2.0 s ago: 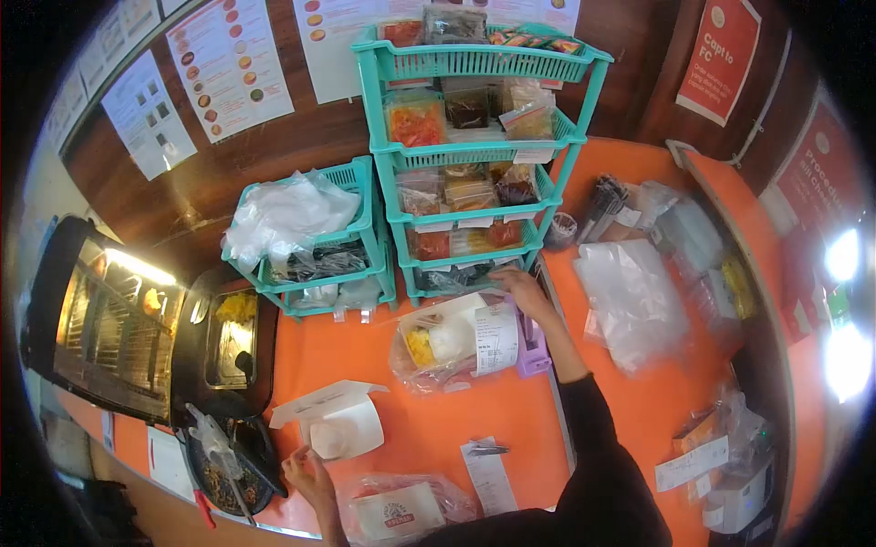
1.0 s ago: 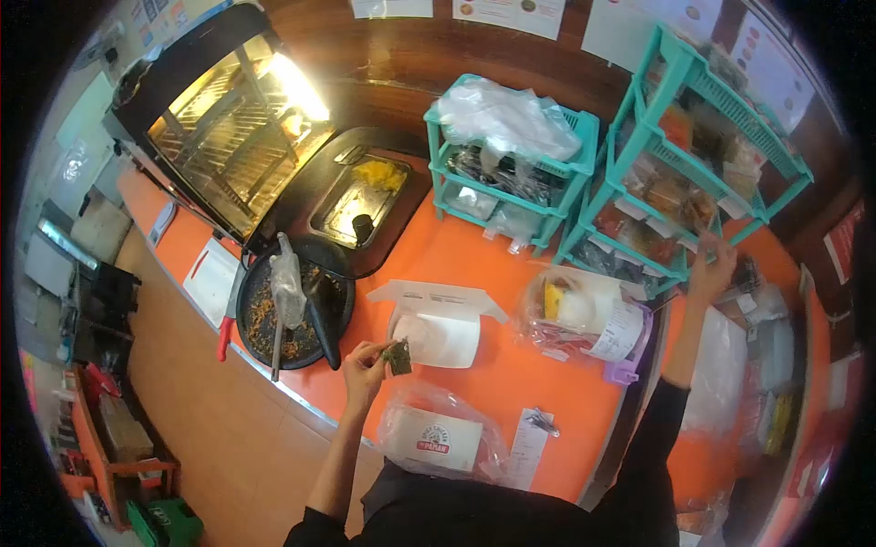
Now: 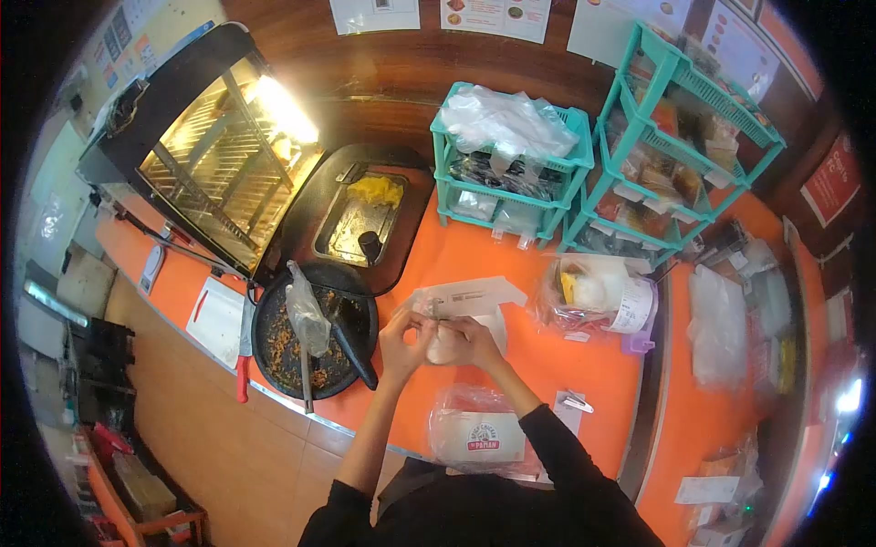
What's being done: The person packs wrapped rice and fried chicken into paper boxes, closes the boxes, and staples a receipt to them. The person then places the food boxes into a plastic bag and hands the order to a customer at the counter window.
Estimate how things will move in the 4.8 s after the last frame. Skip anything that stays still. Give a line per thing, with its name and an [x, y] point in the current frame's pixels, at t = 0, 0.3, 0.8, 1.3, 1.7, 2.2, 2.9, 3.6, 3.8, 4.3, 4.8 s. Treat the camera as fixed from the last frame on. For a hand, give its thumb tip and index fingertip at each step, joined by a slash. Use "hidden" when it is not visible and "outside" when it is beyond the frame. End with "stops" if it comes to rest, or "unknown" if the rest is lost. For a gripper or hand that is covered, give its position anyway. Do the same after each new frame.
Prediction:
white-lidded paper box with wrapped rice: [463, 321] [463, 321] [463, 321] [478, 336] [510, 423] [480, 440] [475, 432] [467, 426] stops
clear plastic bag with closed food box: [482, 433] [482, 433] [482, 433] [482, 433] [482, 433] [500, 438] [525, 444] [522, 451] [507, 461] [514, 454] [520, 457]
green sauce packet: [415, 320] hidden hidden hidden [493, 404] [461, 425] stops
left hand: [419, 319]/[422, 320] [425, 337]/[436, 329] [416, 349]/[409, 341] [430, 348]/[433, 350] [462, 453]/[454, 422] [455, 482]/[441, 422] [439, 477]/[432, 438] [528, 471]/[535, 456] [531, 455]/[534, 454] [539, 454]/[537, 444] [540, 458]/[553, 447]
right hand: [454, 337]/[444, 324] [462, 343]/[459, 325] [504, 321]/[527, 296] [528, 315]/[525, 315] [576, 394]/[573, 389] [528, 425]/[534, 419] [556, 453]/[562, 443] [555, 475]/[562, 457] [552, 467]/[561, 443] [577, 416]/[592, 397] [575, 411]/[585, 399]

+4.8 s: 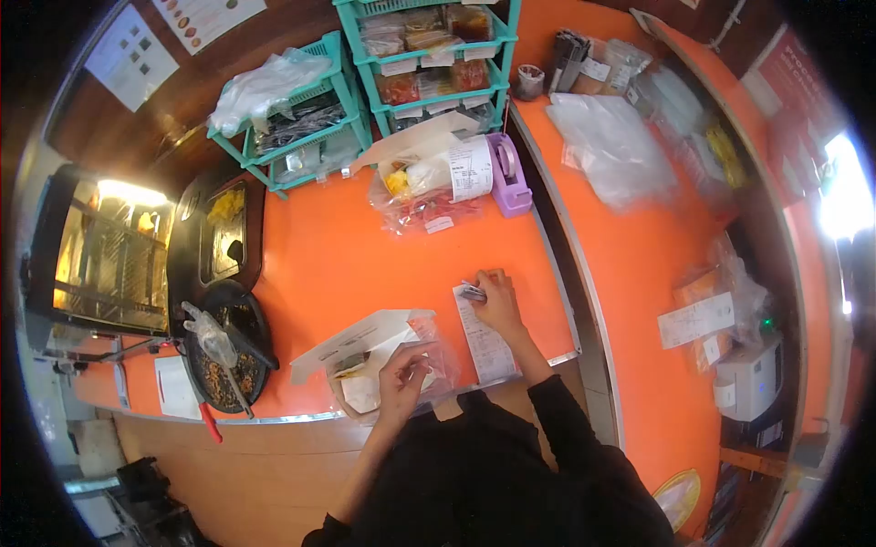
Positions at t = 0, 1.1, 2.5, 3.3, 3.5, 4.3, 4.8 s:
clear plastic bag with closed food box: [427, 372] [360, 417] [352, 417] [352, 417] [352, 417] [352, 417] [385, 409]
printed paper receipt: [485, 338] [441, 368] [444, 361] [433, 351] stops
small metal stapler: [474, 293] [439, 327] [458, 336] [482, 372] [484, 379] [492, 357] [491, 319]
left hand: [426, 364]/[433, 347] [431, 368]/[422, 343] [428, 371]/[423, 332] [430, 353]/[414, 316] [433, 352]/[416, 316] [330, 397]/[309, 383] [326, 373]/[346, 359]
right hand: [476, 299]/[477, 282] [422, 341]/[436, 329] [424, 350]/[425, 348] [452, 396]/[465, 377] [454, 400]/[464, 379] [481, 375]/[482, 357] [435, 370]/[431, 346]

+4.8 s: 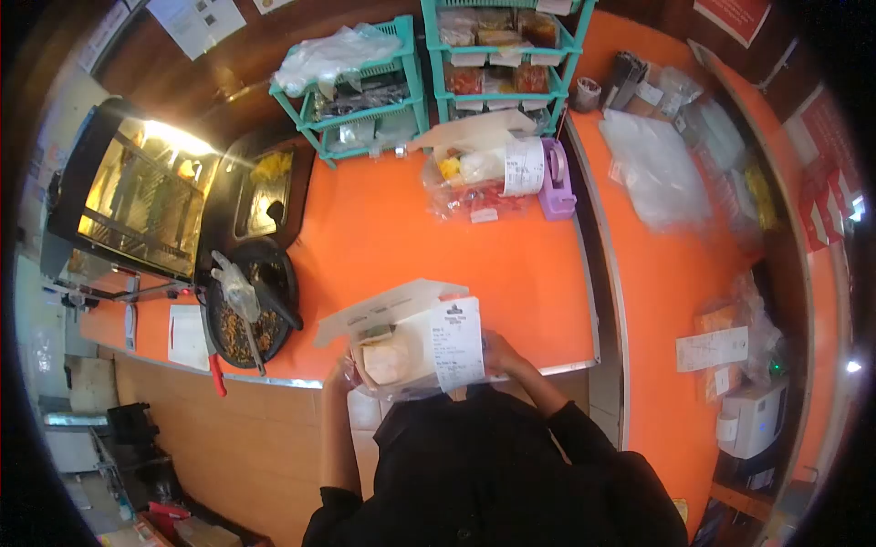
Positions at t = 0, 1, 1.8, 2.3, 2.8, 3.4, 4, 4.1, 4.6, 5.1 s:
white-lidded paper box with wrapped rice: [400, 342] [366, 189] [356, 176] [360, 185] [378, 180] [365, 187] stops
clear plastic bag with closed food box: [404, 384] [362, 214] [360, 221] stops
printed paper receipt: [457, 342] [409, 203] hidden hidden [404, 212] stops
small metal stapler: [521, 314] [531, 232] [462, 162] [416, 180] [416, 146] [416, 146] [416, 146] [416, 146] [416, 142] [472, 165]
red-lidded paper box with rice and egg: [480, 157] [480, 157] [482, 148] [486, 147] [502, 159] [471, 141] [477, 155] [479, 151] [485, 150] [474, 161]
left hand: [351, 341]/[371, 332] [326, 165]/[349, 171] [421, 189]/[419, 163] [434, 208]/[426, 189] [438, 202]/[433, 175] [375, 169]/[374, 155] [435, 200]/[432, 165] [440, 206]/[438, 168] [443, 215]/[439, 171] [440, 215]/[437, 168]
right hand: [459, 355]/[458, 332] [522, 215]/[526, 216] [441, 156]/[449, 153] [410, 181]/[397, 151] [475, 176]/[485, 146] [503, 204]/[496, 192] [467, 169]/[467, 160] [436, 144]/[433, 135] [424, 147]/[423, 144] [477, 178]/[481, 166]

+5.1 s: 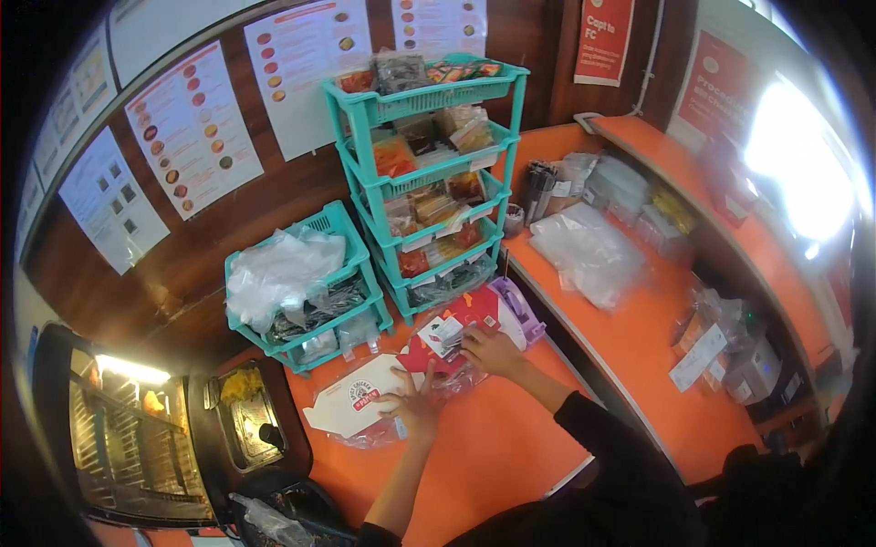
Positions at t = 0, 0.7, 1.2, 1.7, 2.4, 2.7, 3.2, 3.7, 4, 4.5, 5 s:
white-lidded paper box with wrapped rice: [361, 398] [371, 399] [380, 400] [380, 400] [366, 396] [369, 394] [373, 394] [375, 393] [373, 391] [365, 385] [365, 385]
printed paper receipt: [401, 427] [401, 427] [401, 427] [401, 427] [401, 427] [401, 427] [401, 427] [401, 427] [401, 427] [420, 400] [424, 409]
left hand: [447, 398]/[429, 360] [422, 406]/[389, 388] [516, 477]/[519, 461] [441, 460]/[417, 454] [361, 421]/[357, 406] [376, 412]/[366, 414] [418, 418]/[385, 427] [435, 404]/[417, 390] [436, 407]/[417, 393] [432, 419]/[390, 425] [435, 436]/[406, 432]
right hand: [466, 353]/[465, 341] [540, 427]/[538, 419] [592, 455]/[592, 448] [600, 438]/[599, 436] [595, 439]/[598, 434] [590, 437]/[590, 436] stops

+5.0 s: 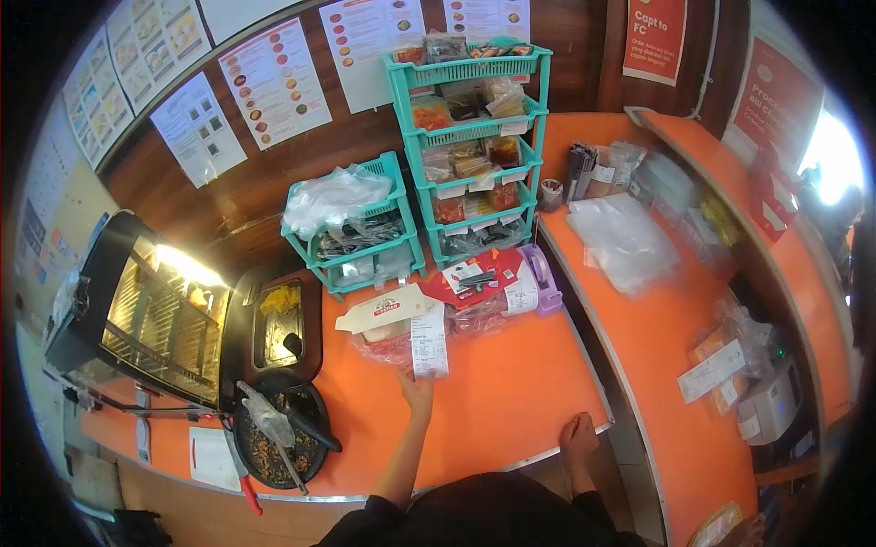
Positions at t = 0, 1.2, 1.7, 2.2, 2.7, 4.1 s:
white-lidded paper box with wrapped rice: [386, 313] [386, 313] [386, 313] [392, 322] [402, 377] [773, 265]
clear plastic bag with closed food box: [387, 347] [387, 347] [387, 347] [393, 351] [400, 413] [777, 308]
printed paper receipt: [428, 342] [429, 348] [425, 335] [426, 336] [443, 384] [825, 311]
left hand: [432, 370]/[407, 360] [425, 392]/[417, 384] [402, 340]/[384, 332] [410, 332]/[397, 322] [380, 402]/[369, 393] [774, 327]/[769, 303]
right hand: [575, 419]/[578, 420] [575, 419]/[577, 420] [461, 367]/[470, 348] [422, 332]/[444, 316] [438, 383]/[444, 367] [830, 342]/[832, 338]

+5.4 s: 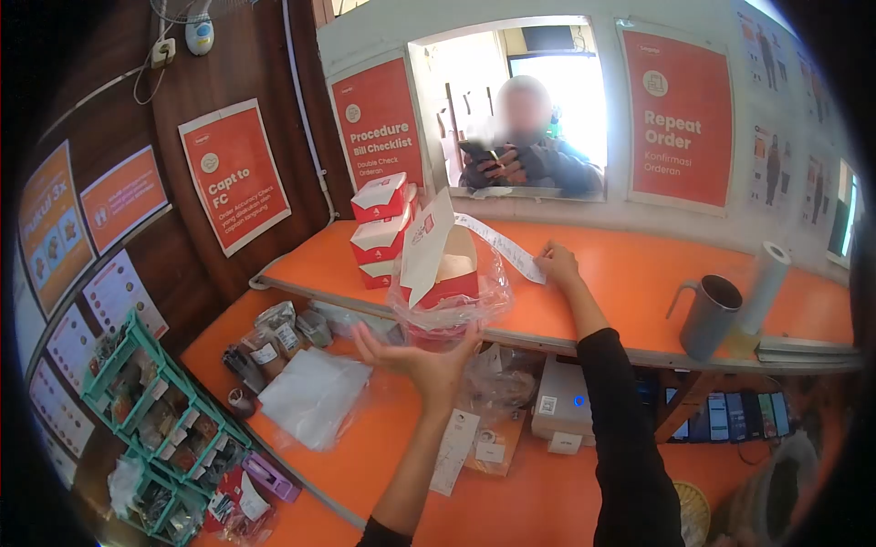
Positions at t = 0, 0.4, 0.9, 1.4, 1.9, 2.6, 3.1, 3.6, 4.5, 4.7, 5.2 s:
white-lidded paper box with wrapped rice: [439, 267] [439, 261] [452, 260] [468, 275] [440, 269] [422, 253] [419, 252] [427, 252] [416, 245] [430, 260] [437, 268]
clear plastic bag with closed food box: [446, 309] [470, 302] [481, 304] [498, 328] [470, 318] [441, 300] [438, 299] [445, 302] [427, 290] [441, 311] [452, 315]
printed paper receipt: [502, 246] [507, 248] [480, 232] hidden hidden hidden hidden hidden hidden [489, 241] [498, 245]
left hand: [467, 323]/[363, 321] [486, 312]/[458, 253] [482, 327]/[468, 272] [476, 320]/[451, 256] [435, 304]/[380, 270] [415, 292]/[375, 262] [411, 298]/[372, 270] [416, 311]/[377, 277] [394, 324]/[367, 299] [441, 344]/[386, 314] [470, 333]/[408, 323]
right hand: [535, 261]/[541, 257] [536, 257]/[542, 254] [548, 255]/[555, 247] [565, 302]/[574, 292] [562, 344]/[577, 335] [551, 343]/[568, 330] [551, 344]/[567, 329] [554, 343]/[570, 331] [553, 341]/[568, 329] [550, 342]/[565, 333] [525, 325]/[522, 302]

